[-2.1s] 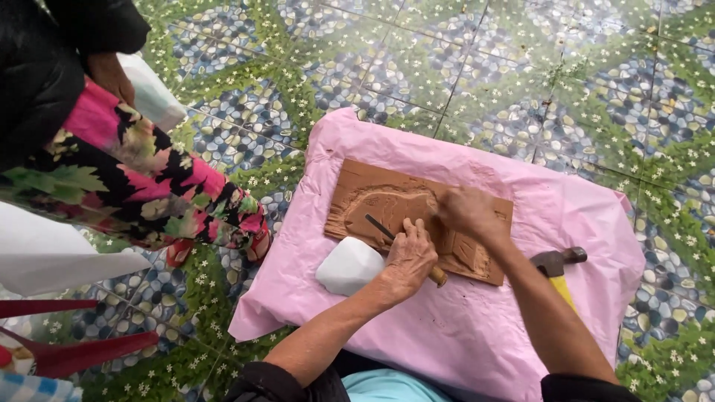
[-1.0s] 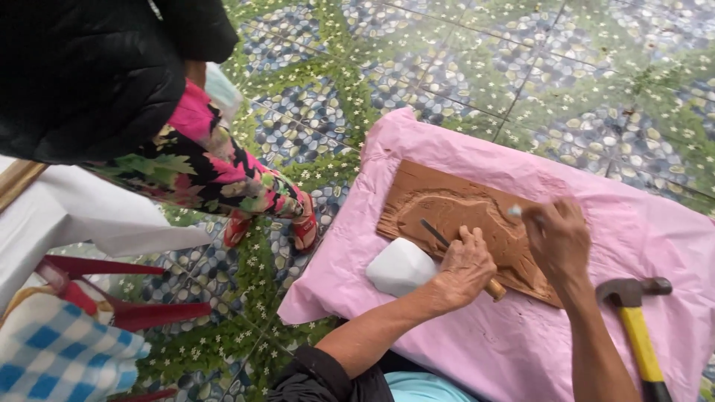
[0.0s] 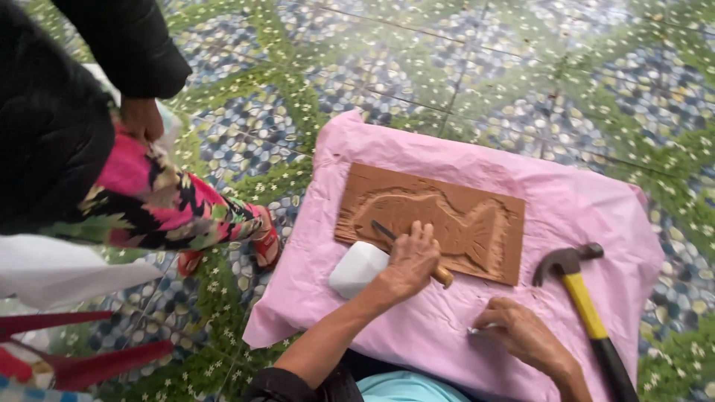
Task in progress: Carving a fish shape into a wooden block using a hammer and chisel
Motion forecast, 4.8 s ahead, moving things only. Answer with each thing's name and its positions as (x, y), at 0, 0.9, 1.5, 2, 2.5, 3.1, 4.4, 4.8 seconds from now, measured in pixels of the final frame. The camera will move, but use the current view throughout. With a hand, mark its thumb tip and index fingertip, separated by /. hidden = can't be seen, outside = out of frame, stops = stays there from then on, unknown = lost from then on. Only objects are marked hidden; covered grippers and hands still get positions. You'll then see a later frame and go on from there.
wooden board with carved fish: (430, 223) (422, 223) (445, 236) (442, 273) (434, 287) (431, 236) (432, 239) (428, 244)
chisel with wooden handle: (412, 254) (327, 224) (322, 230) (302, 269) (299, 282) (325, 222) (333, 231) (335, 217)
left hand: (433, 261)/(422, 254) (349, 227)/(343, 211) (331, 219)/(323, 189) (315, 253)/(309, 228) (314, 269)/(308, 245) (340, 227)/(335, 210) (350, 230)/(346, 229) (364, 211)/(347, 207)
right hand: (488, 334)/(477, 331) (485, 260)/(499, 235) (504, 304)/(539, 295) (535, 341)/(552, 340) (543, 342)/(551, 341) (528, 279)/(530, 268) (502, 283)/(511, 272) (546, 291)/(553, 283)

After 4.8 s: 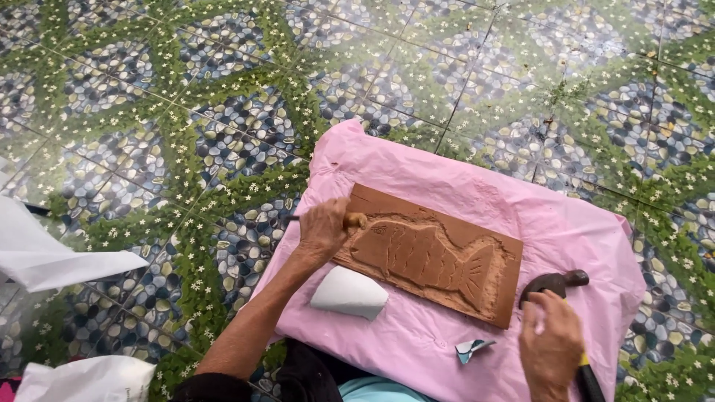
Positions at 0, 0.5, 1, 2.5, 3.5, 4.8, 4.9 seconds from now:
chisel with wooden handle: (331, 219) (429, 186) (411, 201) (444, 198) (447, 220) (451, 236) (452, 237)
claw hammer with yellow and black handle: (572, 338) (565, 333) (573, 326) (511, 335) (535, 293) (545, 311) (593, 356)
left hand: (360, 215)/(344, 209) (443, 172)/(450, 170) (394, 165)/(400, 173) (471, 198)/(443, 205) (469, 228)/(470, 219) (477, 238)/(461, 238) (476, 233)/(458, 240)
right hand: (528, 308)/(535, 302) (550, 333)/(570, 325) (567, 334)/(579, 328) (507, 337)/(492, 333) (500, 294)/(507, 263) (518, 324)/(521, 295) (562, 343)/(568, 325)

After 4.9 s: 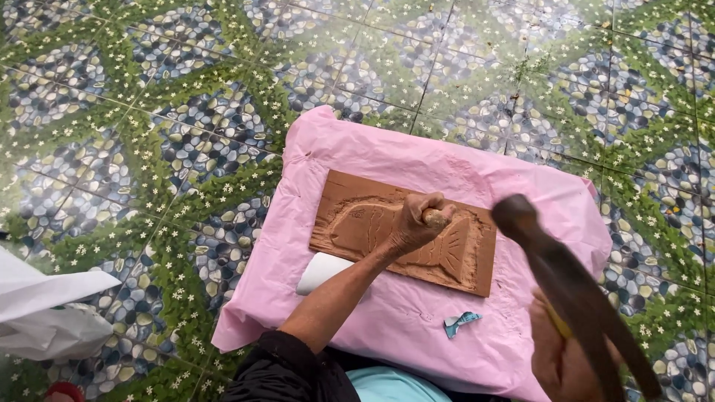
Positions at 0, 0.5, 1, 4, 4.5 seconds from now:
chisel with wooden handle: (429, 218) (430, 225) (431, 226) (441, 238) (439, 197)
claw hammer with yellow and black handle: (564, 324) (510, 300) (510, 306) (515, 324) (505, 318)
left hand: (453, 211)/(435, 221) (450, 225)/(436, 225) (461, 231)/(444, 235) (478, 251)/(461, 250) (465, 194)/(447, 207)
right hand: (540, 312)/(545, 293) (496, 307)/(498, 279) (498, 319)/(509, 291) (502, 330)/(499, 327) (492, 324)/(488, 321)

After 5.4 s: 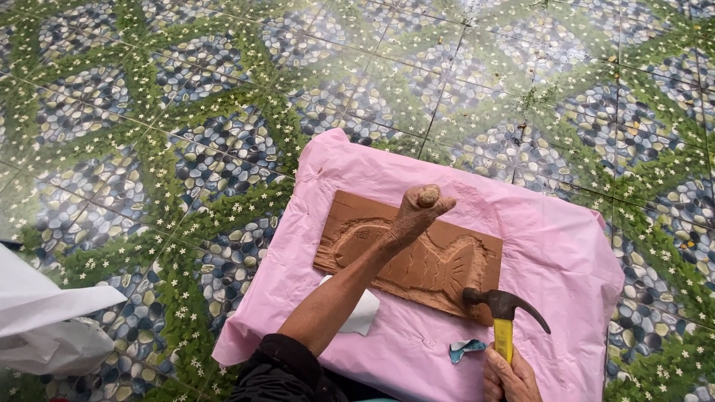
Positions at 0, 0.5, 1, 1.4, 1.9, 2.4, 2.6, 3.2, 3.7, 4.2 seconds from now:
chisel with wooden handle: (425, 203) (438, 217) (439, 221) (435, 221) (437, 241) (446, 262) stops
claw hammer with yellow and black handle: (504, 349) (524, 324) (513, 281) (502, 276) (510, 293) (551, 368) (511, 361) (498, 367) (511, 367) (521, 369)
left hand: (452, 202)/(428, 209) (462, 222)/(454, 217) (459, 231)/(459, 225) (456, 229)/(453, 226) (464, 242)/(451, 248) (472, 270)/(457, 273) (474, 270)/(458, 273) (469, 272)/(461, 276) (476, 288)/(462, 277) (461, 292)/(466, 278)
right hand: (492, 354)/(488, 346) (508, 330)/(505, 325) (491, 294)/(493, 263) (488, 282)/(488, 242) (496, 301)/(495, 264) (529, 376)/(536, 372) (494, 337)/(495, 341) (502, 363)/(490, 369) (500, 371)/(498, 373) (502, 380)/(508, 375)

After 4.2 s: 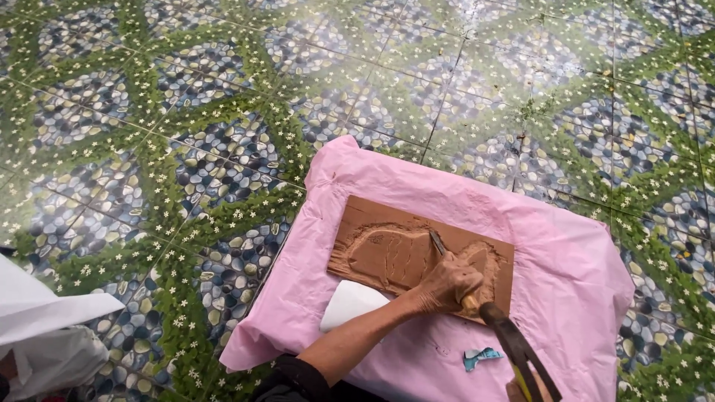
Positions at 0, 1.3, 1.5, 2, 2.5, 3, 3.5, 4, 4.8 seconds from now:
chisel with wooden handle: (454, 270) (424, 223) (403, 198) (406, 220) (422, 217) (367, 177) (407, 218) (399, 223) (458, 210)
claw hammer with yellow and black handle: (524, 374) (539, 375) (526, 360) (517, 352) (519, 351) (518, 357) (519, 355) (515, 352) (510, 351)
left hand: (467, 299)/(473, 285) (450, 217)/(431, 234) (432, 189)/(424, 193) (448, 237)/(425, 227) (444, 214)/(436, 223) (413, 163)/(385, 176) (438, 228)/(424, 223) (440, 226)/(411, 222) (481, 209)/(454, 222)
right hand: (506, 386)/(511, 381) (519, 388)/(518, 377) (529, 357)/(508, 367) (513, 352)/(504, 355) (516, 349)/(506, 351) (514, 353)/(505, 352) (514, 353)/(504, 353) (513, 352)/(502, 352) (507, 354)/(497, 354)

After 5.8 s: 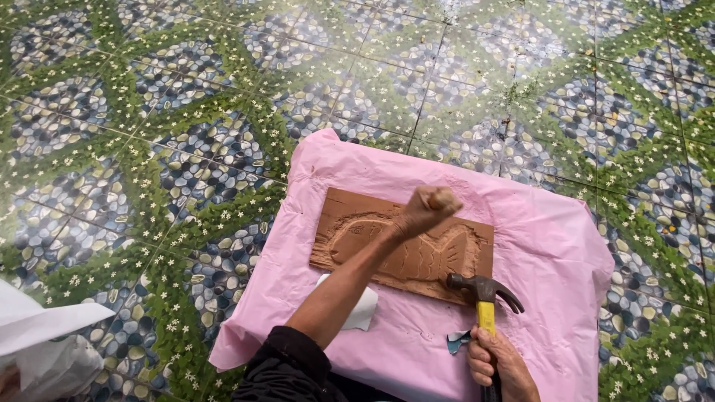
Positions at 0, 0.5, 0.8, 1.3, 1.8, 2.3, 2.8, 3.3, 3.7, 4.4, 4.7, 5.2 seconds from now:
chisel with wooden handle: (435, 202) (417, 204) (420, 211) (422, 218) (427, 234) (426, 236) (428, 242) (434, 245) (437, 248) (437, 240) (424, 216) (400, 181)
claw hammer with yellow and black handle: (486, 329) (526, 293) (479, 265) (490, 293) (485, 313) (488, 309) (487, 337) (494, 336) (502, 358) (488, 332) (522, 335) (500, 347)
left hand: (457, 204)/(435, 216) (442, 209)/(434, 208) (444, 221)/(443, 210) (444, 230)/(445, 220) (445, 240)/(430, 233) (446, 247)/(436, 241) (448, 244)/(431, 245) (453, 255)/(446, 252) (460, 264)/(443, 253) (463, 260)/(451, 248) (450, 214)/(433, 224) (431, 174)/(408, 184)
right hand: (483, 332)/(473, 332) (504, 292)/(509, 277) (462, 262)/(476, 235) (467, 292)/(472, 280) (477, 313)/(475, 296) (476, 320)/(482, 299) (479, 330)/(487, 325) (496, 333)/(498, 329) (496, 344)/(506, 345) (491, 333)/(496, 325) (503, 351)/(505, 328) (488, 363)/(484, 352)

